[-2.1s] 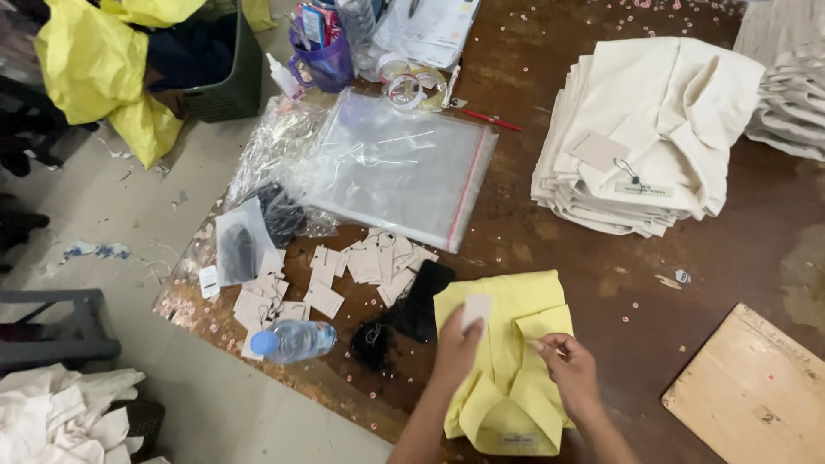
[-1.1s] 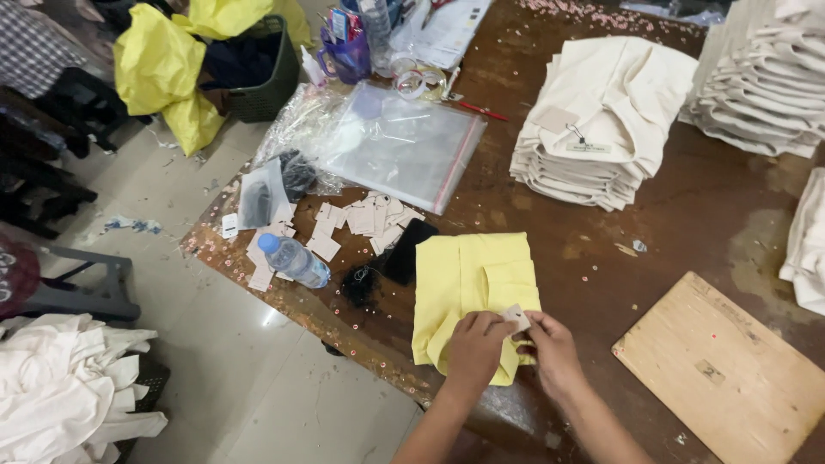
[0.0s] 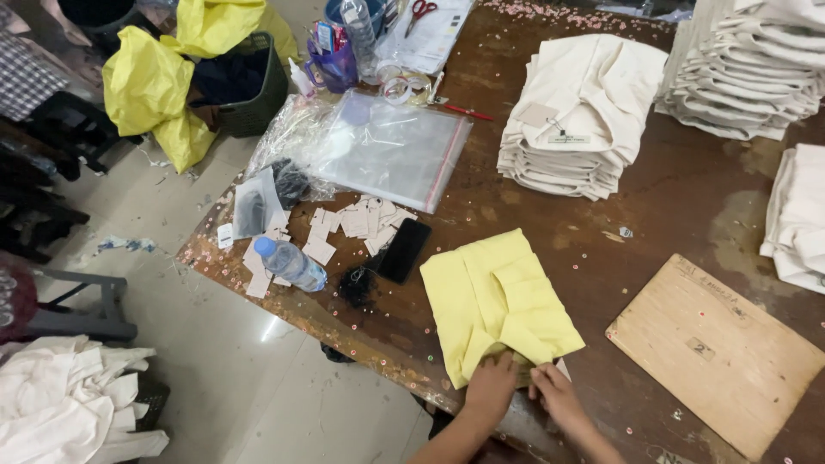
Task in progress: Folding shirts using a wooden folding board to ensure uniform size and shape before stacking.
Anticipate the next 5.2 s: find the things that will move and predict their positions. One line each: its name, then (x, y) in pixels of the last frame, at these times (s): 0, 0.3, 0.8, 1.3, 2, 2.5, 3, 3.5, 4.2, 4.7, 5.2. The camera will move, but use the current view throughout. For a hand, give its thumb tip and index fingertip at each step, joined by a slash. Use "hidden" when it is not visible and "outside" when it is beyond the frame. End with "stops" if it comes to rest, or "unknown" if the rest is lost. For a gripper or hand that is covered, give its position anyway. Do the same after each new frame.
paper hang tag with black string: (561, 370) (556, 410) (598, 385) (555, 387) (540, 401) (529, 413) (524, 405) (524, 403) (519, 405) (523, 410) (532, 385)
left hand: (505, 379)/(510, 368) (500, 385)/(506, 376) (527, 384)/(520, 370) (510, 377)/(524, 374) (493, 337)/(496, 342) (511, 365)/(518, 351) (515, 373)/(523, 355) (516, 369)/(526, 349) (526, 371)/(526, 348) (528, 380)/(536, 366) (481, 379)/(484, 351)
right hand: (533, 370)/(534, 384) (541, 381)/(537, 384) (528, 392)/(526, 398) (517, 383)/(513, 379) (518, 424)/(530, 416) (530, 395)/(527, 391) (529, 377)/(529, 372) (528, 371)/(524, 366) (529, 374)/(525, 370) (529, 383)/(540, 393) (544, 375)/(542, 368)

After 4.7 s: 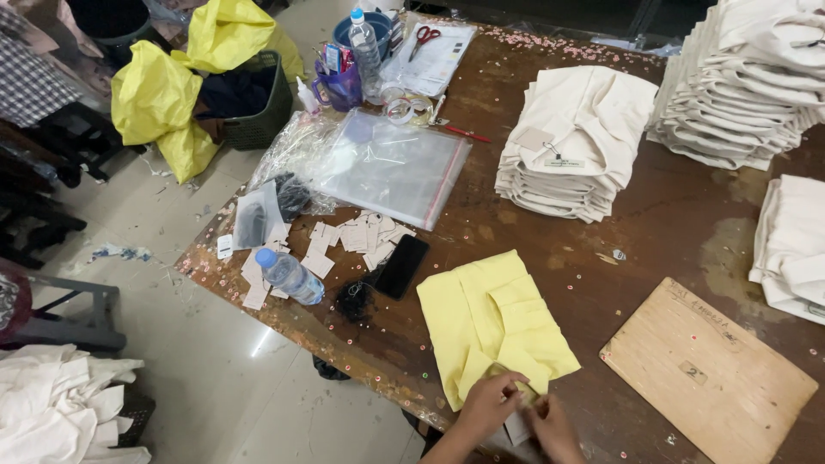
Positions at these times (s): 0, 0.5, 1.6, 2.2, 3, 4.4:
yellow collared shirt (first): (494, 326) (495, 328) (495, 323) (503, 292) (488, 295) (477, 272)
paper hang tag with black string: (517, 427) (525, 401) hidden (476, 334) stops
left hand: (522, 396)/(530, 383) (475, 395)/(479, 367) (492, 404)/(503, 375) (469, 372)/(482, 351) (458, 357)/(459, 344) (425, 250)/(418, 230)
right hand: (523, 401)/(534, 411) (538, 394)/(536, 386) (509, 388)/(498, 368) (532, 367)/(529, 334) (468, 345)/(478, 317) (450, 316)/(464, 302)

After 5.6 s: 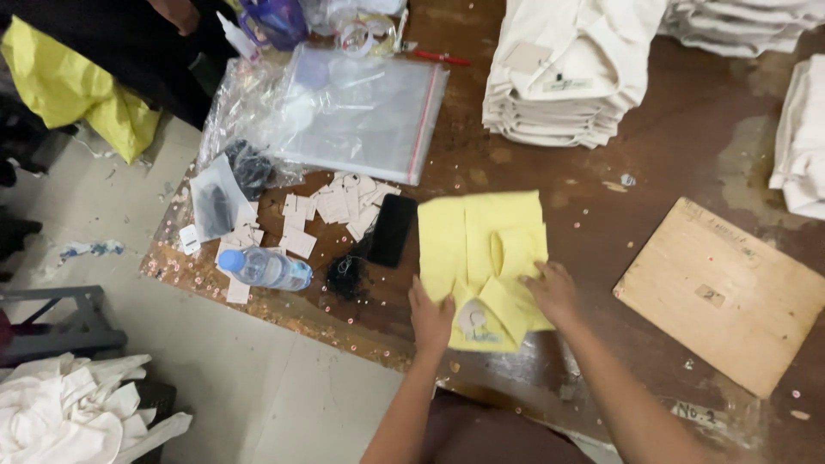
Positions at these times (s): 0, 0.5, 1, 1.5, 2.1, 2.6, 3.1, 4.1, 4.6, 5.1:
yellow collared shirt (first): (483, 267) (508, 298) (498, 285) (508, 243) outside stops
left hand: (451, 297)/(417, 279) (484, 316)/(466, 295) (462, 290)/(455, 267) (474, 234)/(471, 215) (537, 2)/outside (513, 171)/(505, 146) (514, 308)/(513, 292) outside outside outside
right hand: (524, 274)/(537, 264) (543, 299)/(545, 292) (532, 289)/(538, 274) (544, 243)/(551, 230) outside (573, 179)/(591, 153) unknown

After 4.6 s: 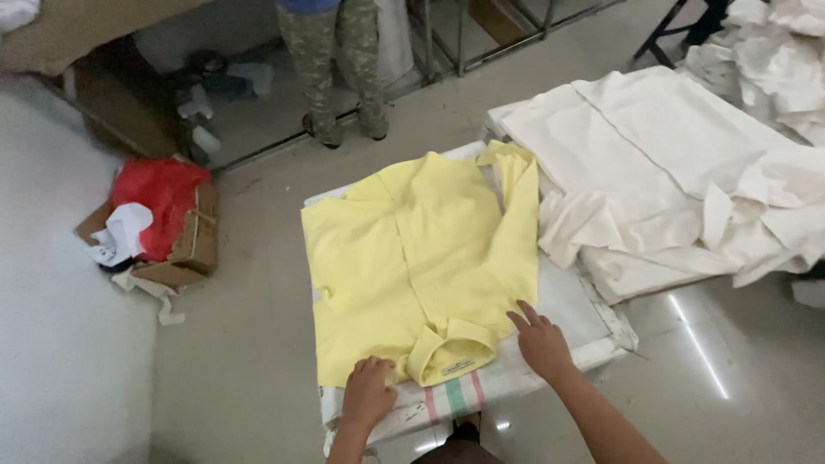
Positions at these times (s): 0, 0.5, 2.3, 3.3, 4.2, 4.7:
yellow collared shirt (second): (419, 264) (432, 228) outside outside outside outside
left hand: (391, 387)/(393, 362) (367, 302)/(367, 293) outside outside outside outside
right hand: (524, 336)/(512, 314) (535, 319)/(538, 329) outside outside outside outside

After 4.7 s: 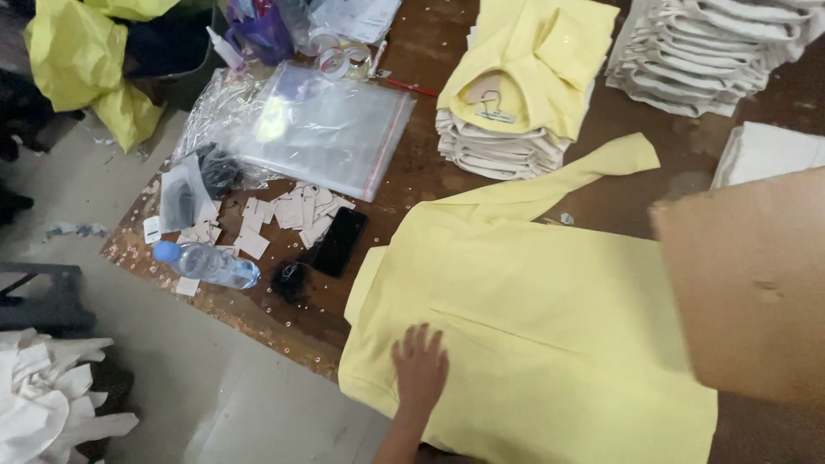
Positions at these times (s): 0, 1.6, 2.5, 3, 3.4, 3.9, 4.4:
yellow collared shirt (second): (528, 335) (541, 347) (554, 356) (553, 332) (555, 333) (553, 332) (560, 335)
wooden folding board: (754, 286) (406, 288) stops
left hand: (443, 350)/(440, 333) (354, 412)/(356, 385) (385, 316)/(377, 291) (455, 399)/(468, 374) (457, 399)/(470, 372) (373, 371)/(345, 353) (494, 372)/(490, 334)
right hand: (764, 334)/(775, 356) outside outside/(624, 458) (456, 395)/(468, 362) (597, 434)/(632, 423) (622, 440)/(657, 435) (519, 310)/(527, 291)

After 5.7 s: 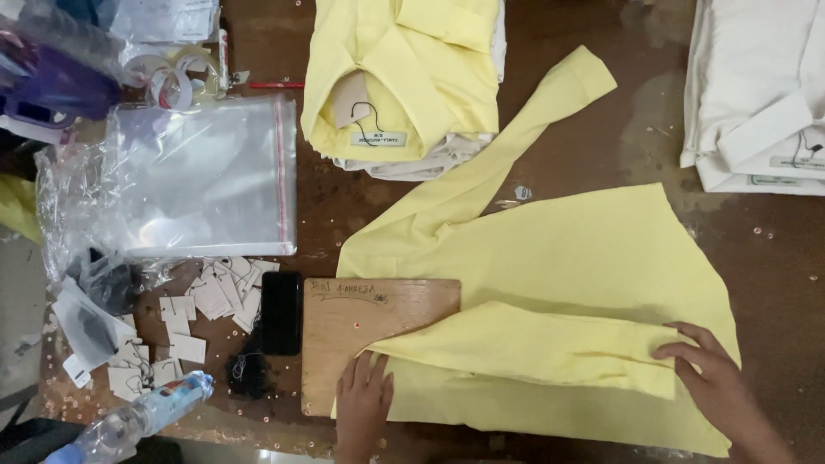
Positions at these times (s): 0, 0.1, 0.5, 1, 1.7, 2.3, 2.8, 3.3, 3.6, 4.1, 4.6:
yellow collared shirt (second): (535, 322) (535, 318) (526, 320) (534, 363) (532, 382) (517, 361) (522, 359) (517, 449) outside (509, 405) (522, 375)
left hand: (388, 376)/(384, 358) (385, 375)/(385, 356) (379, 242)/(358, 220) (355, 336)/(352, 346) (356, 357)/(357, 361) (361, 349)/(357, 336) (355, 350)/(354, 336) (400, 418)/(418, 407) (360, 431)/(389, 407) (355, 400)/(355, 372) (349, 268)/(338, 278)
right hand: (678, 361)/(655, 359) (679, 361)/(652, 340) (631, 215)/(620, 182) (659, 366)/(662, 358) (668, 406)/(662, 393) (556, 234)/(557, 215) (583, 303)/(584, 298) unknown

